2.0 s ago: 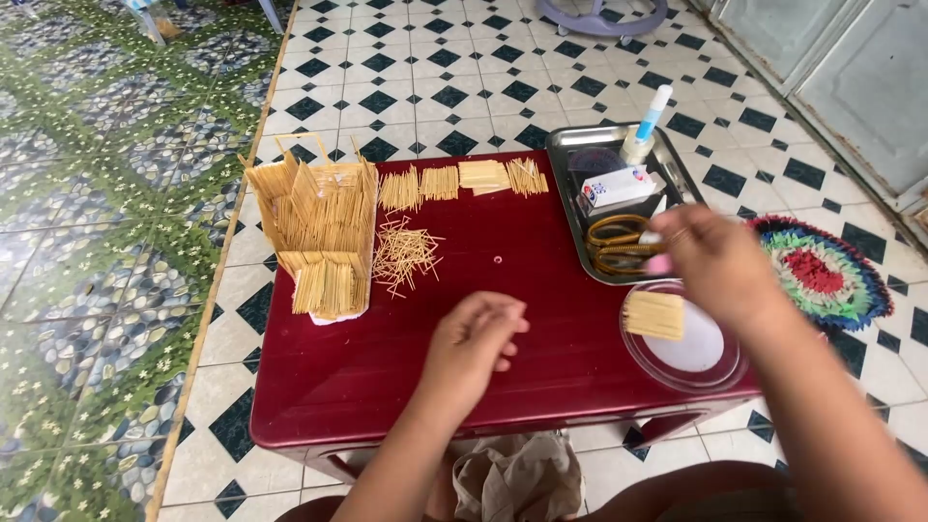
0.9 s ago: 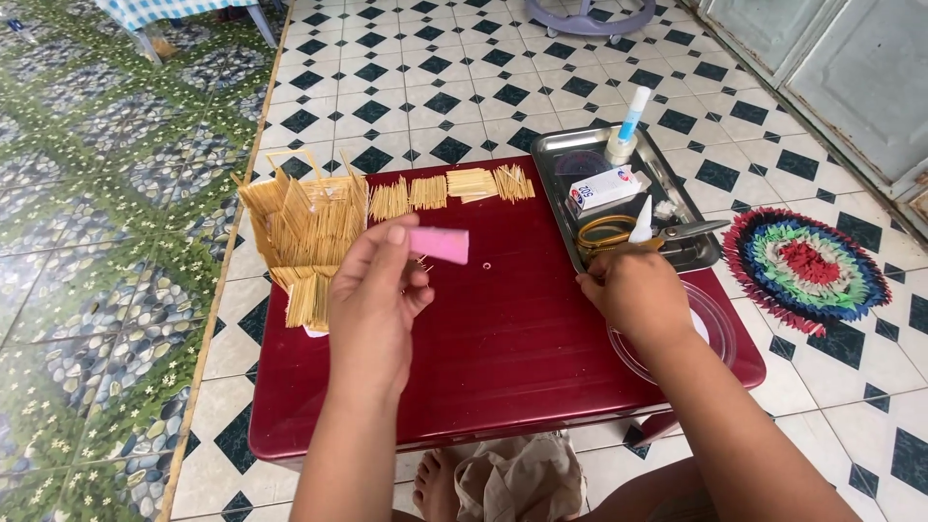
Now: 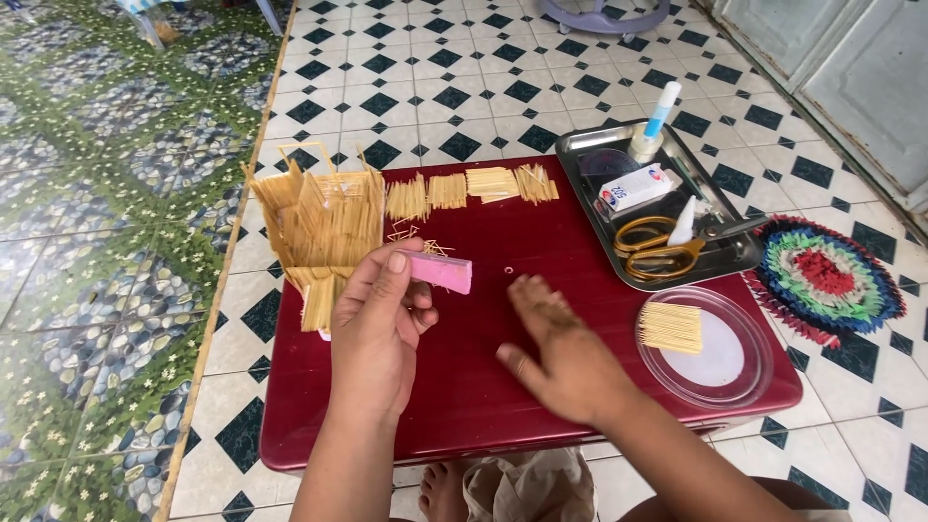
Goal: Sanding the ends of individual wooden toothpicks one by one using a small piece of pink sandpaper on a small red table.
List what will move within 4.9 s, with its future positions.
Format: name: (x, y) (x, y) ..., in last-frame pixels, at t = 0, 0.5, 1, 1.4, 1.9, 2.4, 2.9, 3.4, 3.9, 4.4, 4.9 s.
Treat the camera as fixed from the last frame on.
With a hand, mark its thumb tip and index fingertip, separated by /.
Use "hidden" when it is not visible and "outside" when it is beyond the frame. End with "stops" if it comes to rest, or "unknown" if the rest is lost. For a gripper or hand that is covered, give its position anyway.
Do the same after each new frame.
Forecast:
pink sandpaper piece: (438, 271) (438, 271) (428, 265) (423, 259) (422, 261) (417, 261) (406, 261) (416, 265) (570, 332) (585, 337) (562, 323)
left hand: (400, 257)/(419, 244) (397, 260)/(417, 245) (386, 253)/(406, 239) (383, 246)/(404, 233) (381, 249)/(400, 235) (363, 252)/(388, 228) (354, 255)/(376, 231) (362, 256)/(384, 229) (526, 319)/(550, 285) (539, 320)/(564, 289) (521, 310)/(543, 277)
right hand: (500, 347)/(516, 288) (485, 314)/(497, 262) (468, 305)/(457, 267) (469, 343)/(457, 291) (486, 367)/(477, 308) (373, 521)/(355, 473) (416, 369)/(454, 310) (408, 374)/(428, 310) (298, 478)/(266, 430) outside/(154, 499) outside/(187, 512)

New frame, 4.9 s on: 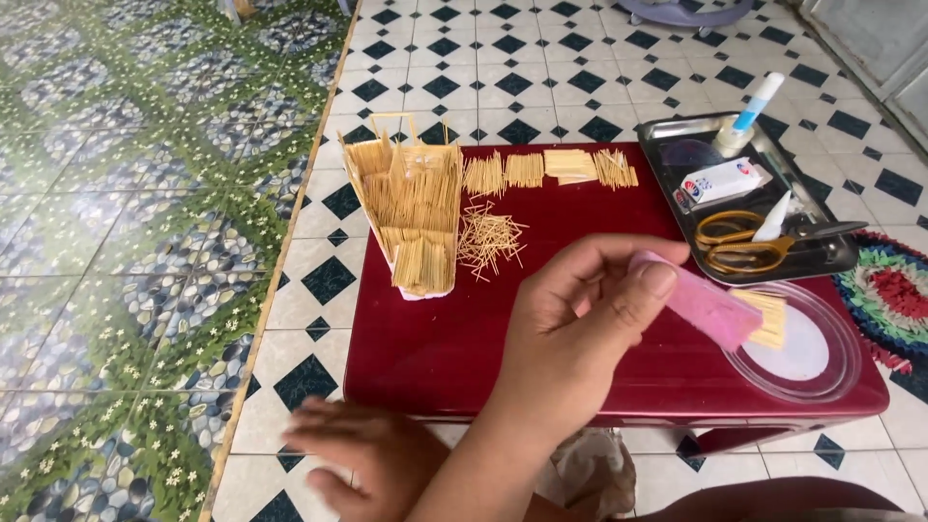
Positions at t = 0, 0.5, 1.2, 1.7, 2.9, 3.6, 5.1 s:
pink sandpaper piece: (700, 302) (667, 299) (629, 279) (544, 238) (506, 231) (509, 232) (562, 241)
left hand: (661, 284)/(678, 257) (630, 277)/(648, 259) (593, 254)/(601, 236) (500, 220)/(521, 201) (468, 210)/(482, 195) (470, 212)/(484, 196) (525, 223)/(544, 212)
right hand: (321, 479)/(289, 443) (580, 374)/(608, 335) (548, 372)/(567, 329) (508, 407)/(517, 355) (493, 315)/(500, 273) (491, 327)/(498, 284) (718, 155)/(716, 127)

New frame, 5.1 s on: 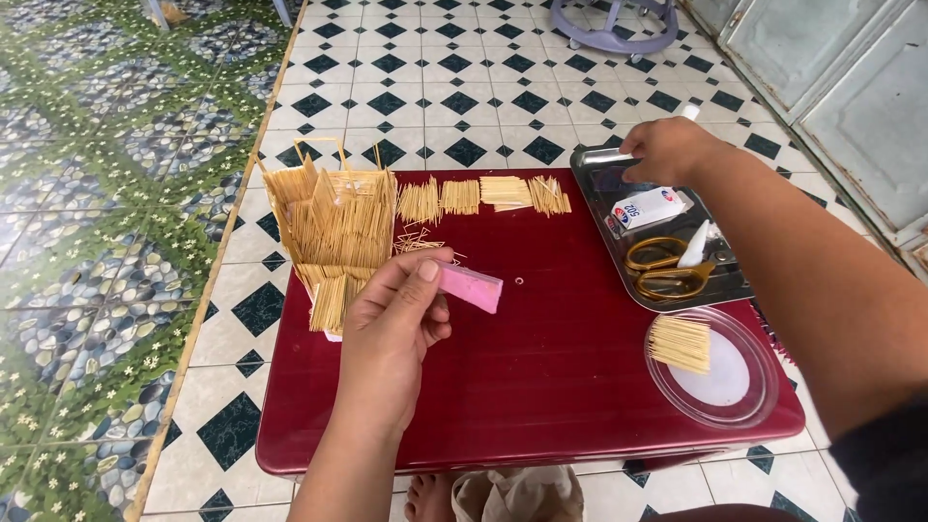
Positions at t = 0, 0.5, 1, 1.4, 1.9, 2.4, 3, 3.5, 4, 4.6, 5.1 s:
pink sandpaper piece: (468, 286) (482, 284) (482, 290) (480, 290) (481, 289) (470, 288) (467, 296) (476, 295) (478, 303) (478, 305) (486, 307)
translucent purple protractor: (615, 180) hidden hidden hidden (613, 184) (621, 178) (597, 292) (594, 299) (598, 292) stops
left hand: (428, 270)/(450, 255) (447, 269)/(465, 256) (446, 276)/(464, 262) (444, 275)/(464, 261) (447, 276)/(464, 262) (437, 273)/(455, 261) (437, 277)/(448, 267) (445, 276)/(456, 266) (450, 282)/(458, 274) (453, 285)/(461, 276) (458, 287)/(465, 279)
right hand: (633, 181)/(630, 155) (629, 194)/(610, 171) (625, 202)/(607, 175) (640, 205)/(617, 178) (635, 205)/(624, 191) (614, 155)/(614, 152) (587, 260)/(590, 258) (617, 301)/(609, 297) (604, 366)/(592, 323) (592, 365)/(592, 318) (590, 360)/(590, 310)

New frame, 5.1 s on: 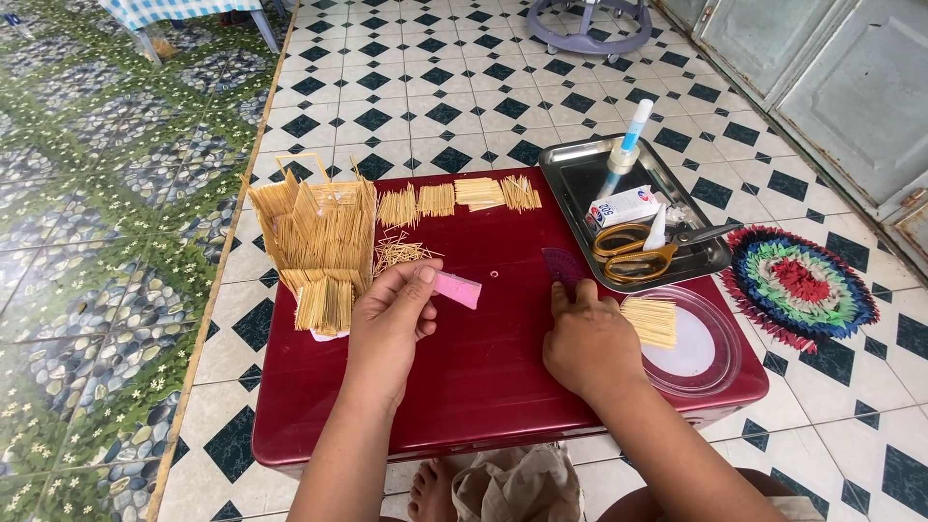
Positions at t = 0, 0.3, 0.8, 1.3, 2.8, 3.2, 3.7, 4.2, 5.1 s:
pink sandpaper piece: (455, 289) (459, 291) (462, 293) (468, 295) hidden hidden hidden (838, 246) (656, 309)
small red plastic table: (499, 319) (499, 319) (499, 319) (499, 319) (499, 319) (494, 308) (498, 311) (513, 306) (513, 306)
left hand: (428, 272)/(436, 266) (430, 274)/(440, 267) (437, 277)/(444, 270) (444, 280)/(449, 271) (225, 317)/(233, 318) (267, 333)/(271, 331) (264, 334)/(266, 334) (132, 295)/(108, 273) (507, 324)/(520, 308)
right hand: (563, 335)/(562, 290) (562, 334)/(560, 290) (556, 332)/(560, 287) (560, 329)/(559, 281) (730, 307)/(717, 283) (718, 292)/(708, 293) (712, 292)/(701, 295) (829, 247)/(812, 239) (653, 334)/(664, 334)

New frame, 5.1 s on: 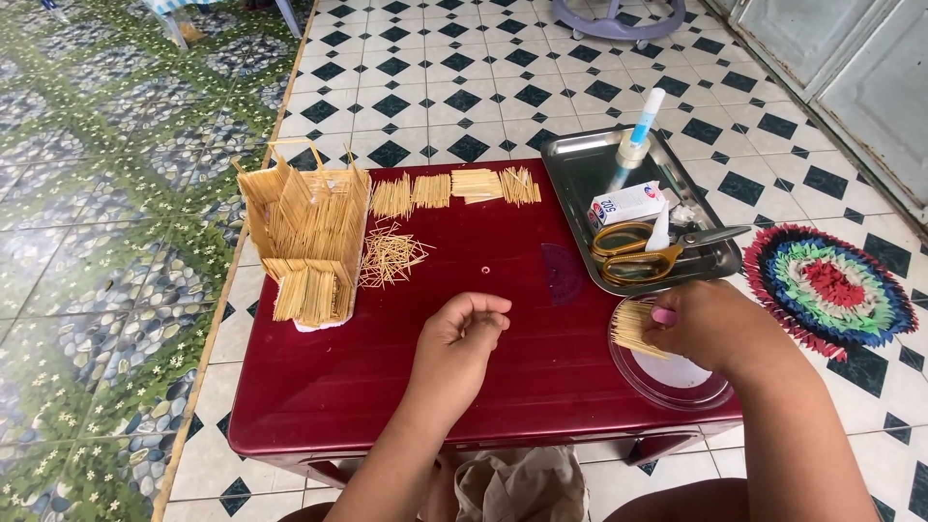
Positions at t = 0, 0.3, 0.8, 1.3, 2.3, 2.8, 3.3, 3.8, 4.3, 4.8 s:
pink sandpaper piece: (663, 315) (663, 314) (668, 313) (668, 316) (557, 336) (551, 313) (549, 318) (549, 303) (527, 314) (546, 288)
left hand: (496, 325)/(511, 308) (498, 321)/(510, 310) (495, 323)/(509, 311) (498, 322)/(510, 313) (502, 315)/(511, 311) (503, 325)/(501, 311) (499, 314)/(507, 312) (502, 320)/(509, 315) (508, 331)/(510, 326) (510, 333)/(513, 335)
right hand: (657, 342)/(670, 342) (656, 340)/(668, 342) (657, 344)/(665, 333) (657, 341)/(664, 338) (550, 330)/(527, 317) (556, 309)/(531, 295) (565, 305)/(537, 299) (569, 289)/(535, 290) (538, 324)/(524, 307) (560, 296)/(551, 315)

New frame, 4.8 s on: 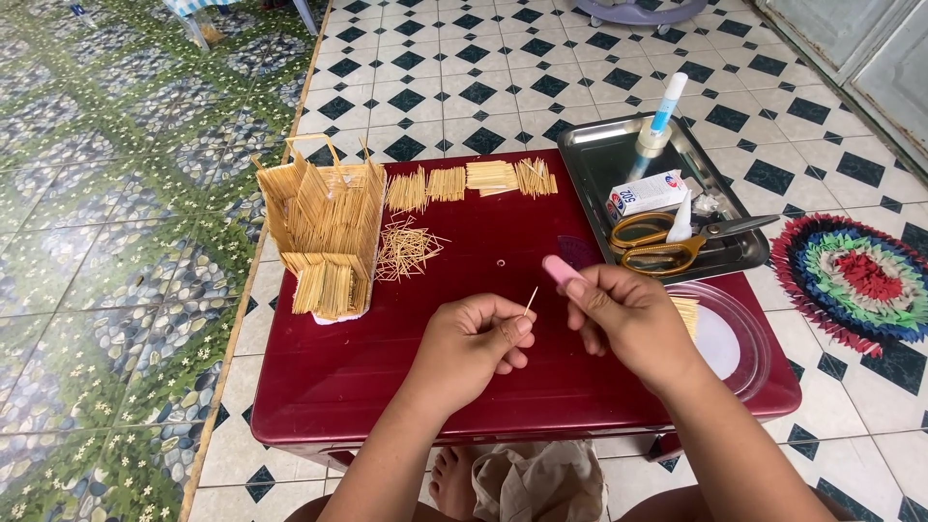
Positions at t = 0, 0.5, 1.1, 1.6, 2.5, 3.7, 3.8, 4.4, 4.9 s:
pink sandpaper piece: (563, 274) (562, 281) (559, 281) (560, 277) (546, 305) (540, 313) (534, 312) (540, 309) (578, 320)
single wooden toothpick: (529, 303) (530, 307) (523, 300) (528, 303) (525, 298) (518, 321) (517, 321) (523, 309) (523, 310)
left hand: (526, 320)/(529, 323) (518, 321)/(532, 329) (507, 316)/(526, 329) (523, 322)/(527, 325) (523, 320)/(523, 319) (512, 322)/(527, 334) (512, 322)/(525, 338) (520, 331)/(527, 333) (524, 315)/(529, 318)
right hand: (578, 282)/(568, 301) (571, 288)/(565, 305) (569, 288)/(565, 310) (566, 288)/(562, 304) (558, 312)/(554, 329) (547, 316)/(544, 335) (544, 318)/(544, 335) (548, 317)/(552, 332) (542, 352)/(547, 276)

